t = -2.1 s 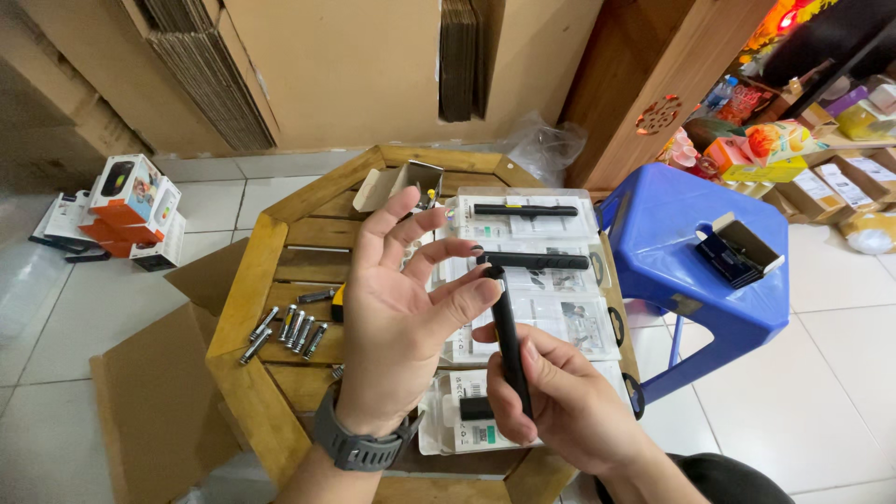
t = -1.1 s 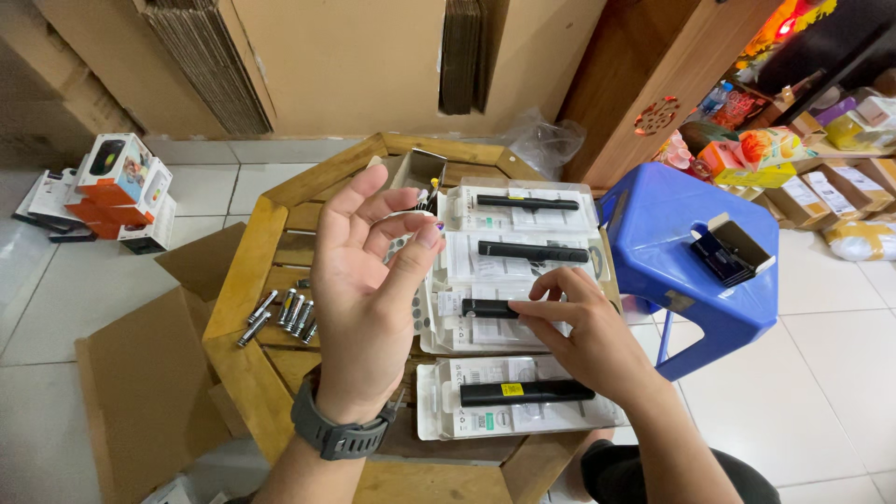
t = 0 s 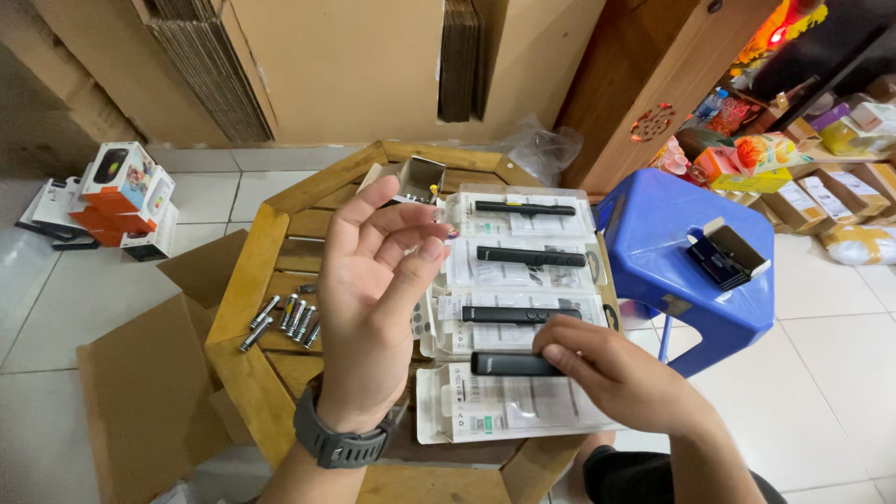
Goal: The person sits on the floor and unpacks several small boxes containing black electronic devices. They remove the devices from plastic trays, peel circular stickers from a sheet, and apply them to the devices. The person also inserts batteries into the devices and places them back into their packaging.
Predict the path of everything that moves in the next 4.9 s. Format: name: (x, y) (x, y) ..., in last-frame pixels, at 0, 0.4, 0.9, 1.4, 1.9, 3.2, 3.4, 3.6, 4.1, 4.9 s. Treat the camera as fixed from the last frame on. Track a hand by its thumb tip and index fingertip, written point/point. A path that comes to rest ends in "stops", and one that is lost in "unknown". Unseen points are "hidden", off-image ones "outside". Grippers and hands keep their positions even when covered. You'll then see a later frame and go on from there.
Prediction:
black presenter remote: (536, 365) (534, 326) (527, 334) (524, 336) (527, 345) (497, 383) (488, 393) stops
black presenter remote: (531, 256) (531, 256) (531, 256) (531, 256) (531, 256) (531, 256) (531, 256) (529, 254) (545, 219) (518, 326)
left hand: (434, 249)/(398, 184) (486, 281)/(435, 201) (502, 288)/(442, 211) (496, 286)/(440, 213) (502, 290)/(446, 212) (438, 237)/(402, 181) (435, 234)/(401, 182) (422, 228)/(385, 173) (414, 222)/(399, 177) (496, 271)/(467, 222)
right hand: (548, 353)/(542, 361) (553, 325)/(513, 331) (543, 333)/(504, 331) (530, 341)/(503, 337) (545, 338)/(490, 346) (525, 378)/(515, 368) (524, 362)/(519, 350) (542, 273)/(537, 257) (557, 230)/(564, 218) (536, 326)/(521, 294)

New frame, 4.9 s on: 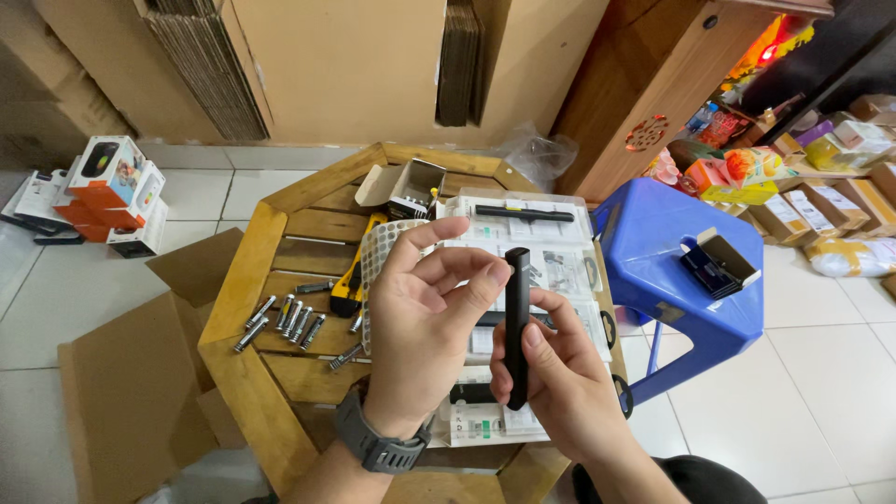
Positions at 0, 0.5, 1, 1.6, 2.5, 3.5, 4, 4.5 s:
black presenter remote: (517, 329) (516, 338) (593, 273) (523, 260) (532, 262) stops
black presenter remote: (525, 213) (525, 213) (525, 213) (525, 213) (547, 185) (521, 313) stops
left hand: (497, 274)/(469, 224) (500, 279)/(468, 230) (473, 254)/(437, 206) (421, 228)/(387, 185) (407, 209)/(381, 170) (487, 264)/(498, 253) (485, 264)/(502, 259) (494, 275)/(492, 266)
right hand: (534, 329)/(519, 298) (528, 343)/(520, 309) (599, 282)/(589, 249) (536, 265)/(526, 253) (562, 182)/(546, 197) (537, 318)/(517, 297) (534, 319)/(516, 295) (536, 322)/(517, 305)

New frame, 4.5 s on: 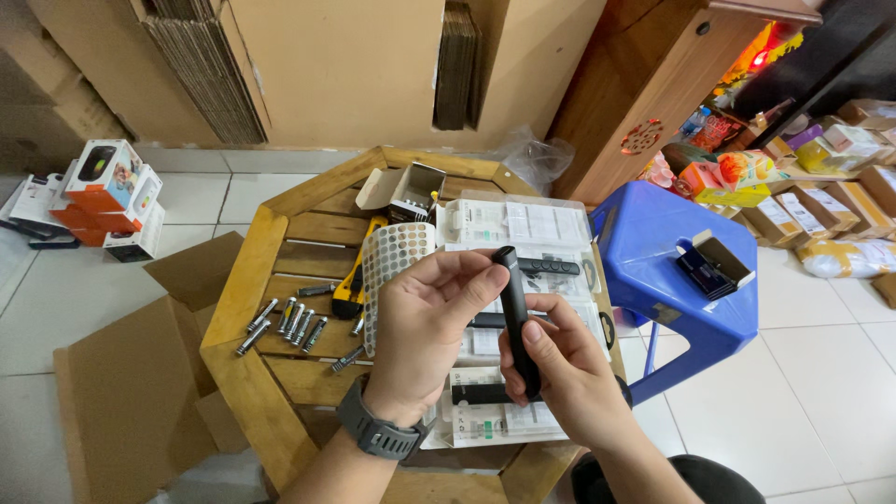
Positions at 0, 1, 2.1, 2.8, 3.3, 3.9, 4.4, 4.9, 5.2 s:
black presenter remote: (501, 393) (501, 393) (520, 401) (520, 472) outside outside outside outside outside
black presenter remote: (518, 322) (525, 212) stops
clear plastic tray with leaflet: (514, 409) (514, 409) (523, 420) (517, 497) outside outside outside outside outside
white and green product box: (505, 424) (505, 424) (510, 435) outside outside outside outside outside outside
left hand: (493, 278)/(491, 269) (388, 214)/(393, 207) (403, 376)/(400, 356) (492, 502)/(461, 448) outside outside outside outside outside
right hand: (535, 325)/(515, 308) (532, 224)/(525, 204) (548, 437)/(532, 370) (531, 495)/(530, 405) outside outside outside outside outside

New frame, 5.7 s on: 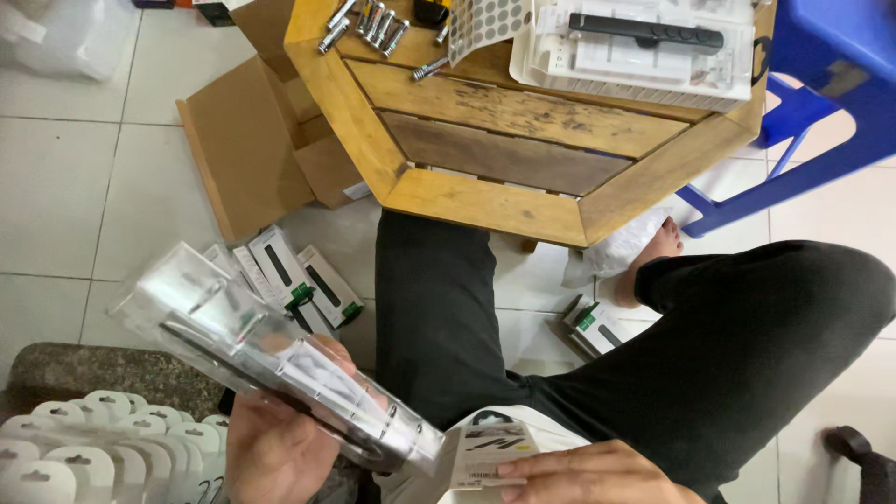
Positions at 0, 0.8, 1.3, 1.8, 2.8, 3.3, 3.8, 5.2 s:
black presenter remote: (259, 385) (476, 411) (496, 394) (534, 374) (535, 356) (533, 354) (526, 354) (515, 345)
clear plastic tray with leaflet: (280, 361) (463, 385) (498, 373) (540, 354) (541, 337) (540, 335) (533, 335) (520, 327)
white and green product box: (486, 462) (495, 443) (504, 417) (530, 404) (524, 400) (524, 400) (519, 403) (510, 402)
black and silver battery: (430, 67) (430, 67) (430, 67) (449, 142) (485, 184) (485, 189) (476, 199) (463, 250)
left hand: (302, 424)/(304, 342) (473, 433)/(471, 390) (425, 89)/(407, 57) (432, 168)/(439, 148) (479, 216)/(455, 193) (482, 216)/(463, 192) (476, 224)/(457, 202) (462, 249)/(461, 209)
right hand: outside/(533, 492) (519, 433)/(541, 415) (540, 413)/(538, 363) (552, 403)/(567, 356) (546, 394)/(565, 344) (547, 394)/(561, 341) (543, 394)/(556, 340) (534, 390)/(545, 334)

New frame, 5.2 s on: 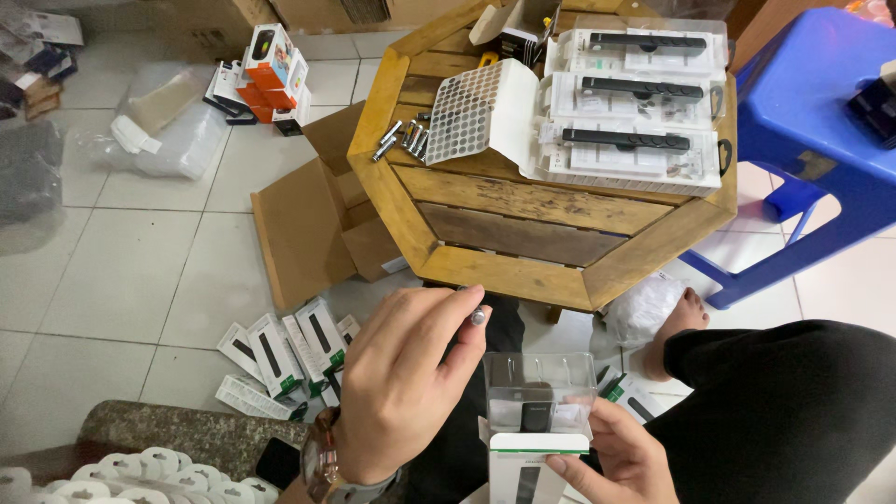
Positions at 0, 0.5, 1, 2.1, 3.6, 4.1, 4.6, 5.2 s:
black presenter remote: (536, 413) (535, 412) (535, 410) (529, 451) hidden hidden hidden hidden
clear plastic tray with leaflet: (540, 395) (539, 394) (539, 392) (528, 438) hidden hidden hidden hidden
white and green product box: (532, 470) (532, 471) (532, 470) (531, 493) outside outside outside outside
black and silver battery: (476, 315) (477, 312) (475, 312) (486, 433) hidden hidden hidden hidden
left hand: (477, 315)/(473, 285) (476, 320)/(472, 285) (477, 321)/(473, 283) (466, 401)/(484, 420) outside/(497, 498) outside outside/(496, 463) (500, 479)/(496, 489)
right hand: (555, 459)/(564, 402) (556, 459)/(564, 401) (555, 458)/(564, 401) (560, 493)/(563, 426) (579, 498)/(544, 496) outside outside outside/(515, 490)

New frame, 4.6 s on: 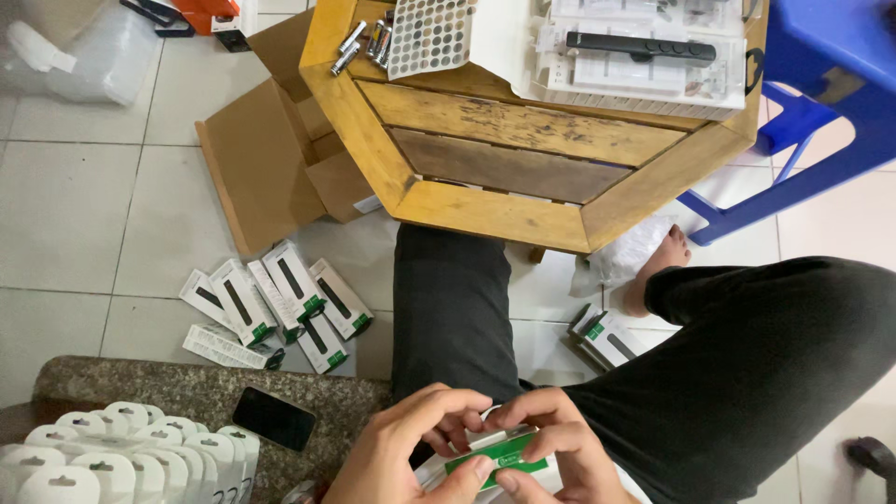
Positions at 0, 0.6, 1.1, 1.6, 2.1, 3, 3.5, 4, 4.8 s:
white and green product box: (497, 461) (496, 453) (506, 469) (507, 471) (506, 474) (500, 448) (529, 386) (355, 306) (334, 242)
left hand: (478, 453)/(482, 409) (487, 427)/(482, 436) (478, 411)/(477, 422) (488, 442)/(498, 441) (498, 450)/(502, 442) (507, 475)/(477, 412) (527, 414)/(512, 409) (401, 335)/(328, 301) (533, 121)/(524, 63)
right hand: (503, 472)/(529, 450) (500, 462)/(503, 437) (511, 476)/(516, 442) (514, 479)/(529, 389) (515, 484)/(528, 382) (513, 454)/(531, 352) (543, 391)/(532, 364) (519, 332)/(527, 277) (533, 331)/(528, 307)

